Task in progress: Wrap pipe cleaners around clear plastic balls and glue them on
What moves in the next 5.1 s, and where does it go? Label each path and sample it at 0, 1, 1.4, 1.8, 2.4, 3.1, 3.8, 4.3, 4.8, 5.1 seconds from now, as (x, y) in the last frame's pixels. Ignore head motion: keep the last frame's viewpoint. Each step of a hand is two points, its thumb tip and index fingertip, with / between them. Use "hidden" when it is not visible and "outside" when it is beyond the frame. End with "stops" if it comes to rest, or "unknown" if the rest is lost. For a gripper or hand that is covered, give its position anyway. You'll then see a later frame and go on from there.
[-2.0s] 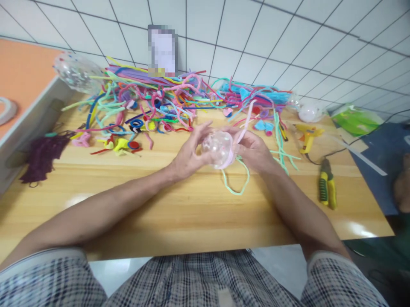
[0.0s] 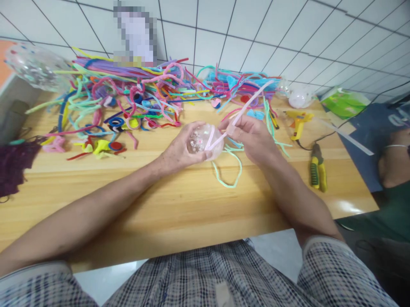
clear plastic ball with sequins: (206, 142) (211, 147) (212, 147) (213, 148) (207, 146) stops
light pink pipe cleaner: (225, 133) (221, 135) (221, 135) (221, 136) (219, 134) (220, 135) (216, 134) (217, 136) stops
left hand: (211, 159)/(206, 126) (213, 174)/(211, 128) (213, 170)/(213, 127) (212, 171)/(214, 128) (214, 163)/(206, 128) (214, 170)/(210, 131) (212, 157)/(212, 128) (213, 161)/(211, 131) (212, 164)/(213, 134) (213, 166)/(212, 132)
right hand: (219, 128)/(221, 130) (213, 129)/(216, 131) (213, 128)/(216, 129) (213, 127)/(216, 130) (211, 132)/(213, 131) (213, 134)/(212, 131) (206, 137)/(212, 135) stops

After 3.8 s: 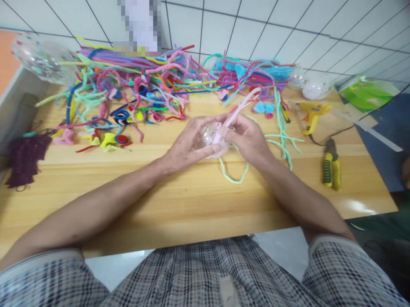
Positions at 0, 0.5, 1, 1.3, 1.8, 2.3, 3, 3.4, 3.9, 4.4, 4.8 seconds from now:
light pink pipe cleaner: (224, 127) (225, 128) (225, 131) (225, 132) (222, 134) (222, 137) (223, 138) (223, 139) (220, 137) stops
left hand: (219, 151)/(219, 121) (219, 155)/(218, 123) (219, 158)/(221, 127) (219, 161)/(220, 125) (221, 156)/(217, 124) (220, 163)/(220, 125) (222, 159)/(218, 125) (221, 161)/(218, 125) (222, 152)/(217, 126) (218, 149)/(216, 129) (217, 151)/(216, 132)

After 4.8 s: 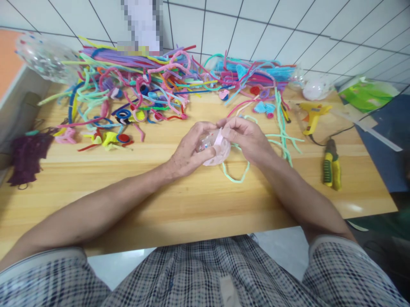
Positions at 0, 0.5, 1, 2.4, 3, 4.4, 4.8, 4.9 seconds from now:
clear plastic ball with sequins: (215, 146) (216, 147) (215, 147) (214, 143) (209, 139) hidden (209, 142) (212, 146)
light pink pipe cleaner: (219, 138) (221, 143) (221, 143) (216, 151) (215, 142) (211, 146) (216, 138) (222, 139)
right hand: (216, 132)/(224, 135) (220, 137)/(229, 137) (220, 136)/(228, 135) (220, 140)/(223, 134) (215, 136)/(220, 131) (214, 153)/(212, 149) (224, 126)/(230, 124) (231, 118)/(236, 117)

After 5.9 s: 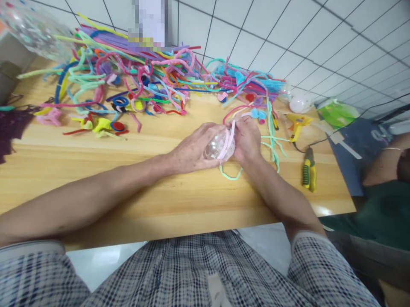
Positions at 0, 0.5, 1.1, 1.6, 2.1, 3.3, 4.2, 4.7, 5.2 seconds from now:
clear plastic ball with sequins: (220, 144) (222, 151) (225, 149) (224, 153) (224, 154) (229, 161) (229, 156) (230, 160) (229, 155)
light pink pipe cleaner: (228, 142) (236, 143) (228, 140) (230, 148) (227, 149) (235, 155) (230, 152) stops
left hand: (222, 162)/(230, 130) (222, 168)/(232, 138) (224, 160)/(229, 132) (224, 166)/(231, 140) (221, 171)/(235, 138) (229, 183)/(239, 150) (227, 178)/(237, 133) (228, 185)/(239, 135) (225, 178)/(241, 138)
right hand: (234, 107)/(236, 123) (265, 96)/(261, 109) (241, 105)/(244, 117) (232, 115)/(236, 126) (231, 118)/(235, 125) (253, 97)/(255, 112) (232, 112)/(237, 122) (247, 102)/(251, 115) (234, 115)/(239, 122)

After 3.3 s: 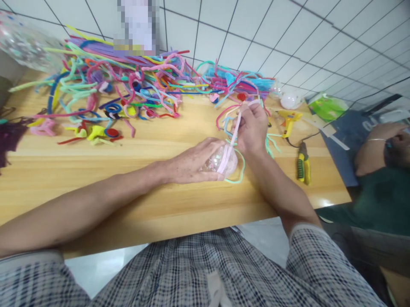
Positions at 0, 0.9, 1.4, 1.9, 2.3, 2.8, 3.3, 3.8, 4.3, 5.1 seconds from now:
clear plastic ball with sequins: (222, 160) (222, 155) (223, 159) (222, 154) (219, 148) (215, 146) (213, 146) (212, 144) stops
light pink pipe cleaner: (229, 153) (224, 151) (227, 152) (224, 152) (224, 142) (219, 139) (220, 138) (218, 138) stops
left hand: (223, 182)/(231, 149) (222, 176)/(228, 132) (223, 183)/(230, 134) (220, 176)/(231, 137) (211, 164)/(228, 152) (218, 156)/(209, 124) (218, 154)/(212, 131) (217, 157)/(213, 127) (217, 155)/(215, 127) (218, 155)/(217, 131)
right hand: (241, 97)/(245, 111) (223, 113)/(229, 121) (236, 102)/(241, 114) (225, 115)/(230, 121) (211, 124)/(221, 128) (221, 119)/(225, 122) (224, 119)/(229, 122) (219, 125)/(223, 125) (213, 127)/(214, 128) (218, 127)/(222, 128)

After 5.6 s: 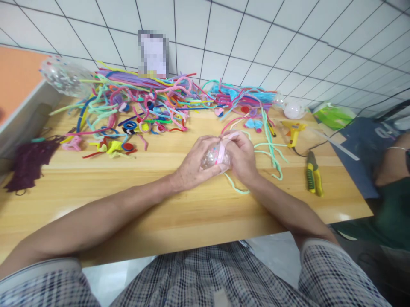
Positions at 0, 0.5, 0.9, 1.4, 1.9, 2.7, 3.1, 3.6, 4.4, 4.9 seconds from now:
clear plastic ball with sequins: (217, 156) (217, 158) (217, 157) (213, 150) (207, 144) (212, 148) stops
light pink pipe cleaner: (222, 152) (222, 157) (222, 157) (219, 151) (214, 144) (218, 148) (219, 150) (218, 150) (216, 146) (215, 146)
left hand: (224, 167)/(224, 142) (223, 173)/(226, 144) (221, 176)/(223, 142) (221, 164)/(216, 132) (220, 159)/(210, 129) (222, 162)/(213, 133) (221, 162)/(215, 134) (221, 165)/(215, 132) (218, 162)/(212, 130) (216, 157)/(209, 132)
right hand: (222, 141)/(225, 141) (220, 140)/(223, 141) (218, 140)/(215, 138) (218, 144)/(216, 131) (221, 146)/(216, 143) (220, 146)/(223, 149) (218, 144)/(222, 147) (216, 147)/(220, 138) (215, 148)/(216, 133) (214, 150)/(213, 132)

